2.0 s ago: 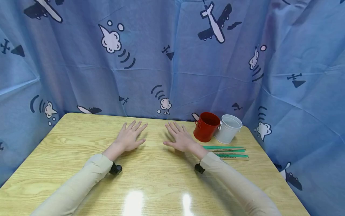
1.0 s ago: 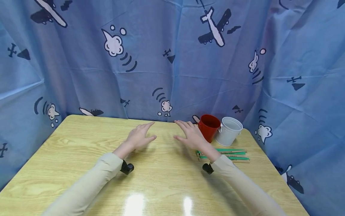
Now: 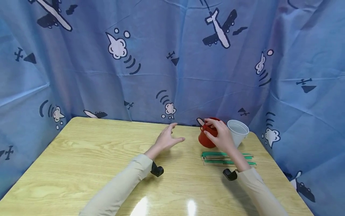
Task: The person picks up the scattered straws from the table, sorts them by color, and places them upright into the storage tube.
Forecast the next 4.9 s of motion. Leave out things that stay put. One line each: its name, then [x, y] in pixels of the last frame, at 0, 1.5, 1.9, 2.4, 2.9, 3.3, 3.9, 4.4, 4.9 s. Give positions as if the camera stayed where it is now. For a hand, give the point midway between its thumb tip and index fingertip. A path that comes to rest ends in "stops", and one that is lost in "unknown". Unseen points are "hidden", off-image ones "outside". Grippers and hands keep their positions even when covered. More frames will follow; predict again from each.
green wrapped straw: [226, 154] [226, 154] [226, 154] [226, 154] [226, 154] [226, 154] [226, 155] [229, 153] [230, 148]
left hand: [187, 130] [211, 128] [212, 129] [214, 130] stops
right hand: [211, 126] [228, 142] [226, 145] [224, 148] [223, 152] [222, 153] [223, 154] [225, 154] [227, 149]

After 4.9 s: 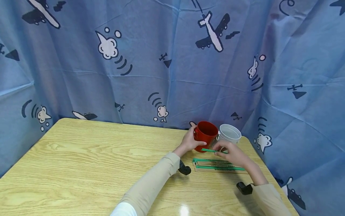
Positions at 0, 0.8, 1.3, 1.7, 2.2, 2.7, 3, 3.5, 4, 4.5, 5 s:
green wrapped straw: [221, 152] [226, 135] [227, 122] [225, 113] [220, 111] [217, 115] [215, 118] [213, 120] [207, 120] stops
right hand: [219, 153] [229, 132] [231, 118] [230, 108] [227, 107] [224, 111] [222, 114] [220, 118] [221, 121] [221, 125] [220, 133]

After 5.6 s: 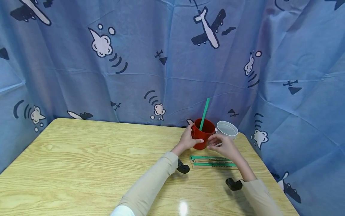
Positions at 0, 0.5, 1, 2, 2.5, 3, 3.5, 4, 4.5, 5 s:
green wrapped straw: [213, 157] [213, 157] [213, 157] [216, 159] [217, 154] [218, 148] [221, 131] [222, 119] [220, 111] [214, 113]
right hand: [213, 144] [212, 152] [210, 155] [210, 159] [212, 154] [214, 146] [221, 130] [226, 115] [224, 106] [221, 108]

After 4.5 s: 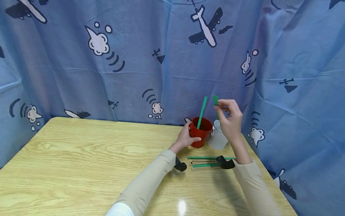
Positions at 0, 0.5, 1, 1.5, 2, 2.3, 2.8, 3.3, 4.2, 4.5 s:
green wrapped straw: [217, 109] [211, 111] [208, 115] stops
right hand: [221, 105] [218, 107] [217, 110] [216, 114] [213, 117] [210, 120] [208, 129] [206, 144] [210, 158] [209, 158]

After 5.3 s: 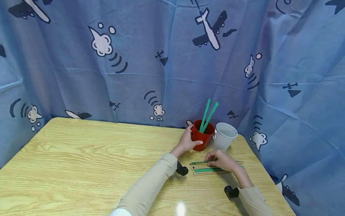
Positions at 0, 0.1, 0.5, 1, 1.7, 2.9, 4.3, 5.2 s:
green wrapped straw: [215, 163] [215, 162] [218, 158] [219, 145] [225, 120] [214, 117] [211, 118] [211, 118]
right hand: [212, 162] [212, 162] [214, 158] [217, 143] [229, 118] [221, 115] [214, 132] [215, 168]

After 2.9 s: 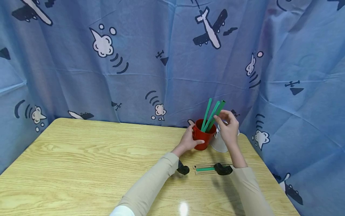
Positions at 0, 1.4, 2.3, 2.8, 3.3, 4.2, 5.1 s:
green wrapped straw: [219, 168] [219, 168] [219, 168] [221, 168] [221, 167] [221, 166] [219, 138]
right hand: [222, 114] [215, 131] [216, 167] [216, 170] [215, 169] [215, 166] [222, 138]

